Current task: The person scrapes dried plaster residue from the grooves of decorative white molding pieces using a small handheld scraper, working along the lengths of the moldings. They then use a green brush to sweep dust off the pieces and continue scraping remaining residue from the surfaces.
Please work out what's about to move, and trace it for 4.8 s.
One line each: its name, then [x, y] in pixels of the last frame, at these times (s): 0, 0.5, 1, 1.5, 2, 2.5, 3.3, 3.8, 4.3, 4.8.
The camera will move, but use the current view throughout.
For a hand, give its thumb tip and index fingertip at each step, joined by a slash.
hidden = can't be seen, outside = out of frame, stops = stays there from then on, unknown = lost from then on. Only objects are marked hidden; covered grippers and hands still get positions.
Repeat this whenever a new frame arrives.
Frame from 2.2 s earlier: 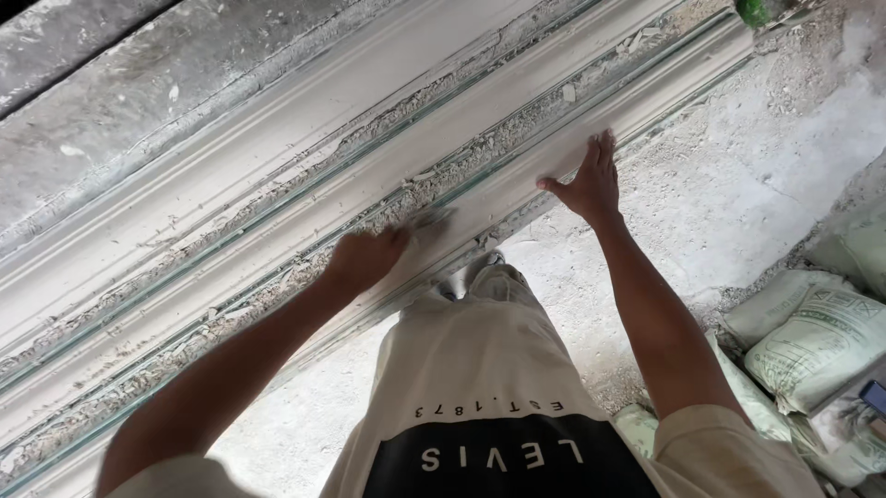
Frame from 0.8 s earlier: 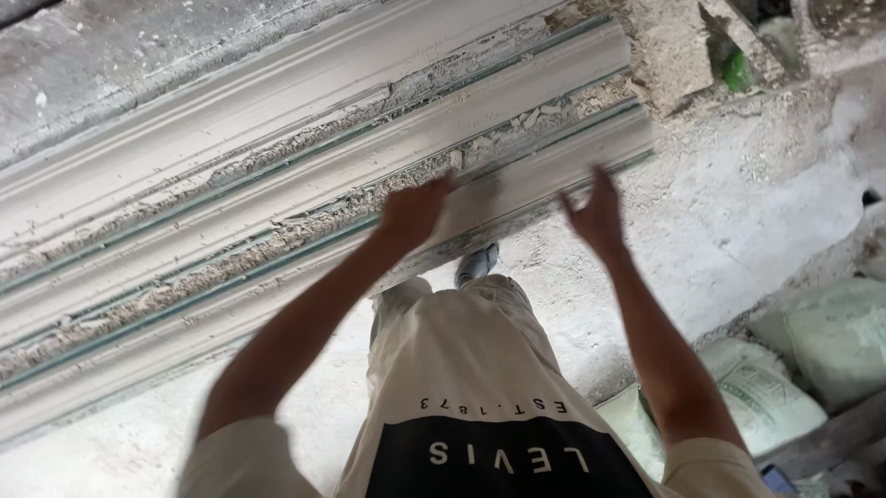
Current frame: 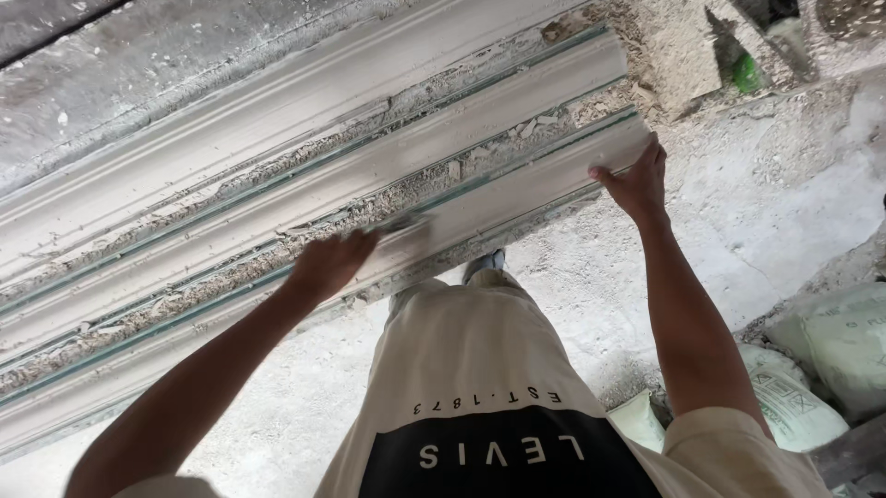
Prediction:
small metal scraper with purple handle: [388, 228] [506, 163] [563, 155] [536, 165] [470, 181] [627, 108] [340, 329] outside outside outside
left hand: [357, 252]/[374, 231] [494, 170]/[501, 156] [532, 171]/[528, 167] [529, 181]/[524, 177] [459, 197]/[454, 179] [624, 123]/[612, 102] [352, 342]/[337, 333] outside outside outside
right hand: [588, 173]/[656, 126] [585, 167]/[656, 123] [580, 172]/[650, 130] [576, 174]/[643, 132] [573, 178]/[641, 138] [585, 168]/[650, 128] [386, 251]/[388, 246] [222, 408]/[239, 396] outside/[163, 494] outside

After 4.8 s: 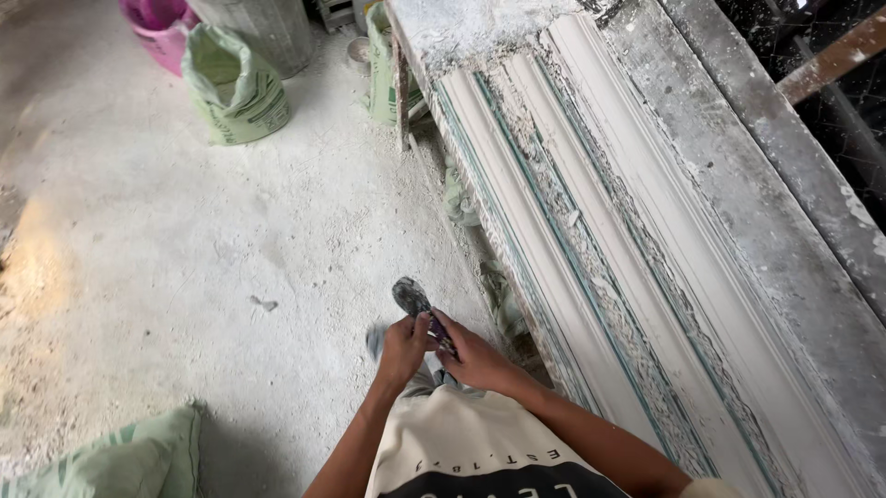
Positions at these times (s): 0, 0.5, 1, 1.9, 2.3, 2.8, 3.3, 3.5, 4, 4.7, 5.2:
small metal scraper with purple handle: [425, 315] [469, 197] [476, 210] [439, 141] [460, 206] [436, 141] [448, 145] [465, 188] [470, 214] [492, 237] [522, 289]
left hand: [426, 316]/[430, 334] [444, 200]/[450, 172] [463, 205]/[467, 198] [433, 166]/[435, 139] [454, 229]/[462, 247] [424, 138]/[428, 136] [432, 133]/[449, 154] [449, 170]/[465, 189] [459, 197]/[479, 216] [474, 212]/[489, 229] [513, 277]/[527, 291]
right hand: [438, 354]/[435, 306] [467, 215]/[477, 196] [466, 211]/[475, 201] [433, 143]/[442, 141] [443, 213]/[467, 203] [494, 316]/[527, 344] [522, 311]/[549, 372] [523, 313]/[551, 374] [524, 311]/[554, 369] [520, 304]/[549, 364] [513, 314]/[545, 353]

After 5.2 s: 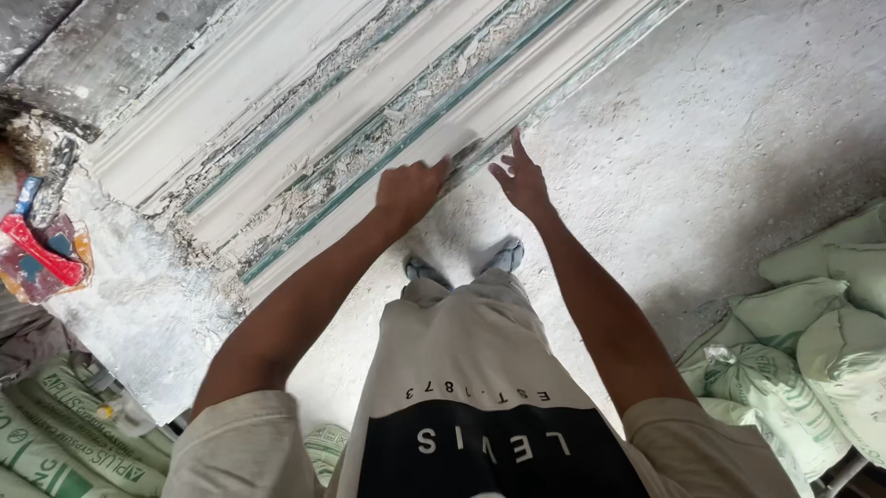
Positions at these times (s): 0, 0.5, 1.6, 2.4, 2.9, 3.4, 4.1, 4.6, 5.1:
small metal scraper with purple handle: [453, 160] [447, 160] [478, 144] [450, 186] [470, 177] [479, 171] [505, 148] [495, 155] [485, 161]
left hand: [443, 174]/[452, 154] [442, 168]/[443, 156] [452, 157]/[459, 158] [432, 213]/[437, 185] [449, 210]/[460, 179] [466, 202]/[472, 173] [479, 178]/[484, 156] [481, 184]/[489, 153] [469, 194]/[482, 157]
right hand: [482, 163]/[514, 118] [551, 157]/[559, 137] [550, 95]/[607, 50] [554, 106]/[604, 65] [553, 102]/[604, 63] [553, 99]/[605, 57] [552, 96]/[604, 53] [563, 98]/[596, 56] [586, 62]/[642, 15]

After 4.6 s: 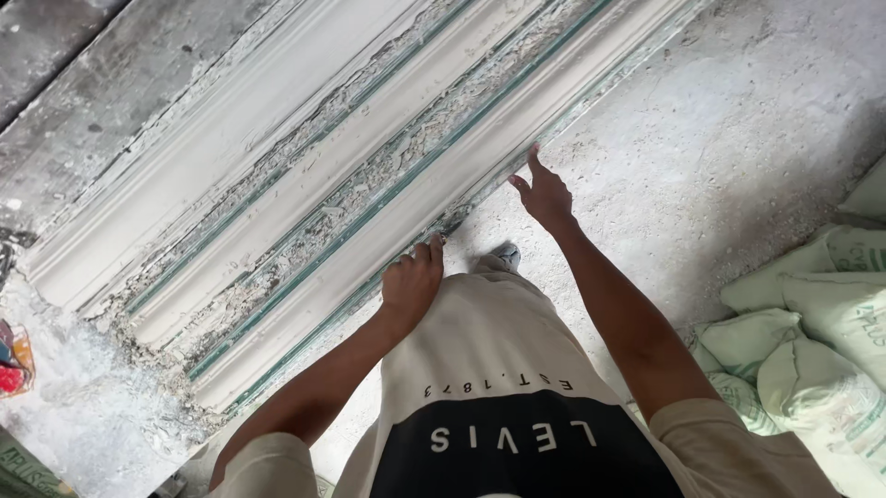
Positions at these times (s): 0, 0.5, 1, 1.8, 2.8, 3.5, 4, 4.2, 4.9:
small metal scraper with purple handle: [439, 234] [430, 241] [473, 206] [422, 239] [500, 146] [605, 73] outside [605, 88] [645, 34]
left hand: [427, 262]/[433, 233] [416, 273]/[426, 238] [453, 243]/[456, 220] [396, 270]/[409, 238] [489, 168]/[492, 150] [598, 84]/[606, 64] [671, 4]/outside [586, 110]/[605, 86] [628, 54]/[634, 43]
right hand: [503, 176]/[532, 135] [523, 141]/[572, 97] [525, 142]/[571, 99] [564, 154]/[565, 138] [589, 138]/[584, 129] [624, 103]/[626, 89] [630, 89]/[642, 65] [651, 88]/[653, 69] outside

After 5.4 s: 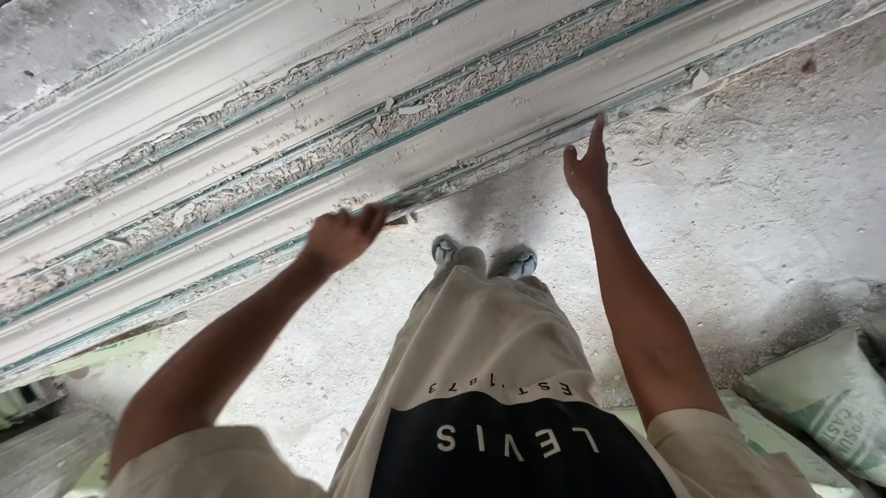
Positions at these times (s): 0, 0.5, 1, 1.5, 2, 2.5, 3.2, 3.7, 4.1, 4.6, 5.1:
small metal scraper with purple handle: [388, 210] [464, 187] [526, 157] [471, 180] [442, 190] [508, 166] [574, 138] [640, 107] [651, 105] [668, 96] [644, 109]
left hand: [368, 224]/[382, 204] [443, 213]/[447, 203] [505, 176]/[505, 161] [460, 197]/[466, 177] [421, 212]/[434, 189] [483, 191]/[491, 170] [561, 160]/[564, 143] [602, 134]/[605, 119] [610, 136]/[615, 120] [642, 116]/[644, 100] [609, 135]/[633, 104]
right hand: [562, 135]/[605, 94] [569, 125]/[627, 100] [566, 117]/[630, 85] [588, 129]/[633, 89] [672, 97]/[706, 55] [656, 106]/[697, 46] [661, 101]/[700, 35] [666, 98]/[704, 27] [675, 123]/[720, 74] [697, 124]/[714, 102] [726, 144]/[716, 143]

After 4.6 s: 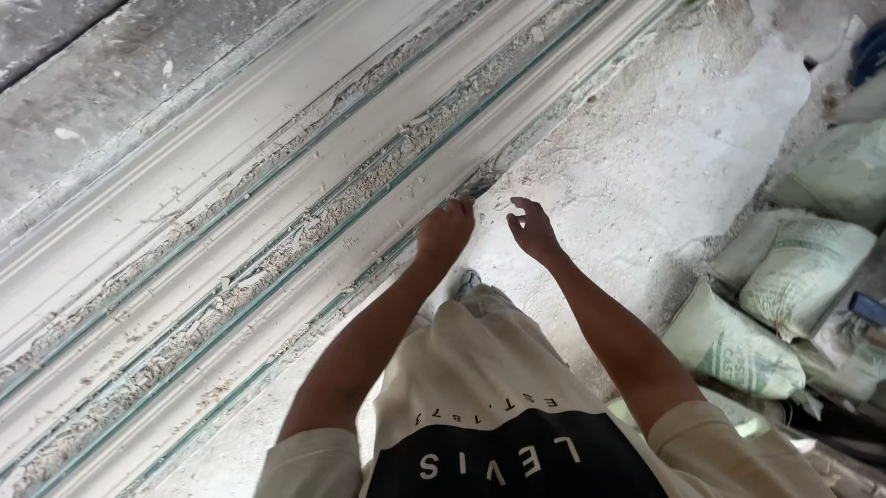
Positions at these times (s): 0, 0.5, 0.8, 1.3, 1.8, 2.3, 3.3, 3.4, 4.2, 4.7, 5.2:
small metal scraper with purple handle: [469, 194] [457, 206] [537, 135] [539, 126] [542, 117] [542, 118] [568, 101] [579, 84] [537, 126] [539, 131] [547, 121]
left hand: [456, 214]/[453, 201] [438, 234]/[446, 206] [534, 151]/[530, 134] [532, 140]/[531, 122] [536, 126]/[536, 114] [537, 136]/[535, 120] [561, 118]/[560, 95] [571, 107]/[569, 87] [528, 150]/[527, 129] [528, 146]/[526, 124] [538, 139]/[538, 119]
right hand: [501, 207]/[506, 186] [531, 210]/[525, 209] [570, 158]/[562, 161] [561, 109]/[595, 80] [577, 122]/[573, 126] [559, 110]/[585, 88] [557, 126]/[570, 106] [559, 128]/[571, 108] [562, 120]/[593, 93] stops

